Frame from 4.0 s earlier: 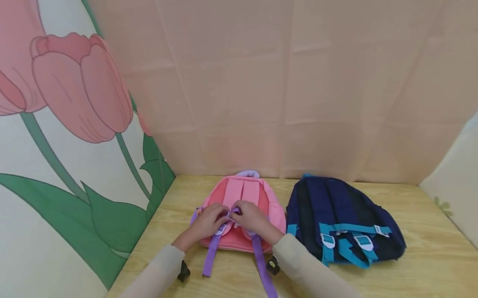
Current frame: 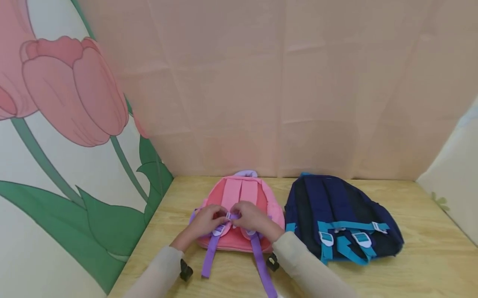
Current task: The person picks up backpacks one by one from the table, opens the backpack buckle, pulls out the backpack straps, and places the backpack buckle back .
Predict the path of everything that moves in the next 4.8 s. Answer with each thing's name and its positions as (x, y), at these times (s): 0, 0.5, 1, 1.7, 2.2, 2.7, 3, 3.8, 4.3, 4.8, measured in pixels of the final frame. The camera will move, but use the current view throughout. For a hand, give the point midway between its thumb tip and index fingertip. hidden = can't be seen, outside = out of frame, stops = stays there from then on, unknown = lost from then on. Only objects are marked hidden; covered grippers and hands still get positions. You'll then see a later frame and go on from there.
purple backpack chest strap with white buckle: (230, 216) (229, 216) (229, 216) (233, 215) (235, 214) (237, 215) (238, 215) (241, 216) (243, 215) (245, 215)
right hand: (240, 218) (239, 220) (239, 219) (241, 219) (243, 218) (246, 219) (248, 218) (252, 218) (256, 218) (257, 218)

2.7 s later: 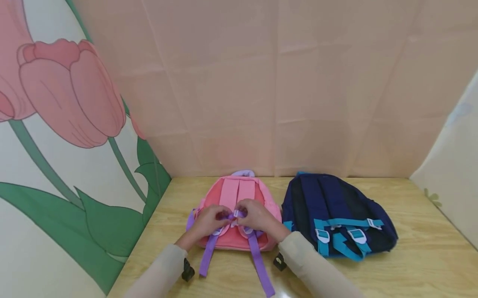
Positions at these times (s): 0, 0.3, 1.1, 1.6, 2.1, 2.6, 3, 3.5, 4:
purple backpack chest strap with white buckle: (235, 214) (236, 214) (239, 215) (241, 214) (242, 214) (244, 214) stops
right hand: (244, 218) (246, 217) (250, 217) (254, 216) (255, 217) (257, 216) (259, 215) stops

